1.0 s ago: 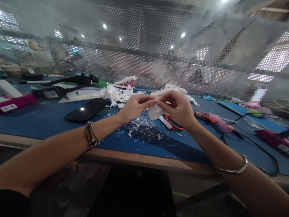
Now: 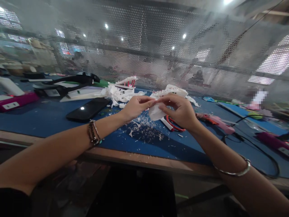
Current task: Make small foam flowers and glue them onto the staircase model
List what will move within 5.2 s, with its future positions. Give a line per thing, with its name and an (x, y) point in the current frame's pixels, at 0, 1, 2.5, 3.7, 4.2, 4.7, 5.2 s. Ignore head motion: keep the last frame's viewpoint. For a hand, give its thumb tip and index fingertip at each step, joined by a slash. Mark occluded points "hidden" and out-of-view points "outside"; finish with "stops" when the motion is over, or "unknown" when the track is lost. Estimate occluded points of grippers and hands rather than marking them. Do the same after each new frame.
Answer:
right hand: (161, 106)/(156, 104) (160, 107)/(157, 108) (160, 103)/(162, 105) (158, 106)/(165, 107) (159, 106)/(159, 104) (162, 107)/(156, 107) (160, 107)/(157, 107)

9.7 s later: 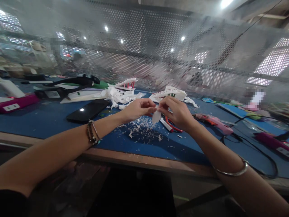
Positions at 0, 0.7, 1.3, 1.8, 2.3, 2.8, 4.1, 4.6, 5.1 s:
small white foam flower piece: (156, 116) (155, 111) (156, 108) (158, 108) (157, 110) (156, 110) (158, 110) (158, 110) (155, 105)
pink hot glue gun: (217, 123) (217, 123) (217, 123) (217, 123) (217, 123) (217, 123) (217, 123) (213, 103) (211, 90)
left hand: (157, 110)/(155, 110) (157, 108)/(157, 107) (154, 106)/(157, 104) (158, 110)/(162, 106) (158, 106)/(161, 105) (157, 105)/(159, 105) (157, 107)/(161, 106) (159, 110)/(160, 108) (155, 107)/(155, 106)
right hand: (158, 109)/(160, 111) (158, 107)/(161, 109) (160, 106)/(161, 107) (158, 108)/(163, 108) (159, 106)/(162, 105) (160, 107)/(157, 107) (181, 95)/(180, 98) unknown

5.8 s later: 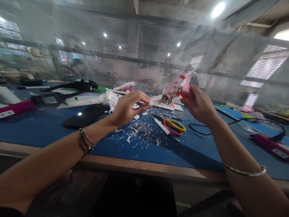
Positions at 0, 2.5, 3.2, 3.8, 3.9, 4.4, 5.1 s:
small white foam flower piece: (149, 106) (152, 111) (154, 115) (155, 119) (156, 120) (154, 118) (155, 115)
pink hot glue gun: (178, 86) (219, 124) stops
left hand: (150, 107)/(149, 106) (152, 108)/(151, 107) (154, 113)/(154, 111) (157, 117)/(154, 108) (157, 117)/(154, 109) (155, 114)/(154, 106) (160, 115)/(159, 118)
right hand: (180, 99)/(181, 91) (194, 100)/(195, 101) (156, 113)/(156, 112) (159, 117)/(158, 116) (160, 115)/(159, 116) (161, 111)/(157, 111) (157, 111)/(154, 113)

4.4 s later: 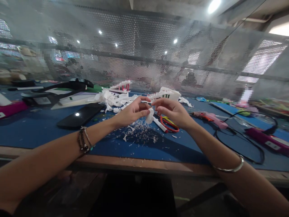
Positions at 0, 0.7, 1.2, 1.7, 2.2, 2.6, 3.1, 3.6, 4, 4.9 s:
small white foam flower piece: (150, 116) (151, 112) (151, 111) (150, 110) (150, 112) (151, 112) (151, 115) (151, 115) (173, 98) (152, 120)
left hand: (150, 112)/(150, 103) (155, 112)/(154, 115) (153, 111)/(153, 115) (152, 111)/(150, 115) (152, 113)/(151, 115) (152, 113)/(152, 116) (153, 115)/(153, 118) (152, 117)/(153, 118) (147, 107)/(148, 110) (144, 104)/(143, 111)
right hand: (156, 108)/(153, 108) (153, 109)/(150, 110) (154, 110)/(150, 110) (163, 101)/(162, 109) (159, 105)/(158, 111) (156, 109)/(159, 110) (152, 113)/(149, 114) (152, 115)/(147, 114) (177, 91)/(173, 95) (153, 114)/(151, 116)

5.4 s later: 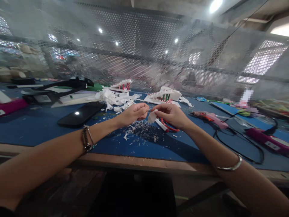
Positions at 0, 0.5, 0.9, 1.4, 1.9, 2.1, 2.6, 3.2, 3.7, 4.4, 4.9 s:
small white foam flower piece: (152, 117) (151, 116) (151, 116) (151, 115) (151, 114) (151, 115) (151, 115) (149, 115) (148, 111) (146, 103) (142, 101)
red and yellow scissors: (167, 124) (167, 124) (167, 124) (167, 124) (167, 124) (167, 124) (167, 124) (167, 124) (167, 124) (162, 100) (163, 107)
left hand: (148, 108)/(145, 114) (152, 114)/(146, 119) (151, 115)/(144, 120) (151, 114)/(145, 118) (151, 117)/(144, 119) (150, 116)/(144, 119) (147, 109)/(146, 112) (150, 107)/(150, 110) (150, 109)/(151, 109) (147, 104)/(146, 101) (143, 100)/(144, 99)
right hand: (154, 113)/(152, 114) (153, 114)/(151, 113) (154, 113)/(152, 112) (154, 112)/(152, 111) (153, 114)/(151, 113) (153, 115)/(150, 113) (153, 115)/(150, 112) (152, 115)/(150, 113) (164, 115)/(167, 115) (164, 107)/(164, 110) (154, 113)/(163, 113)

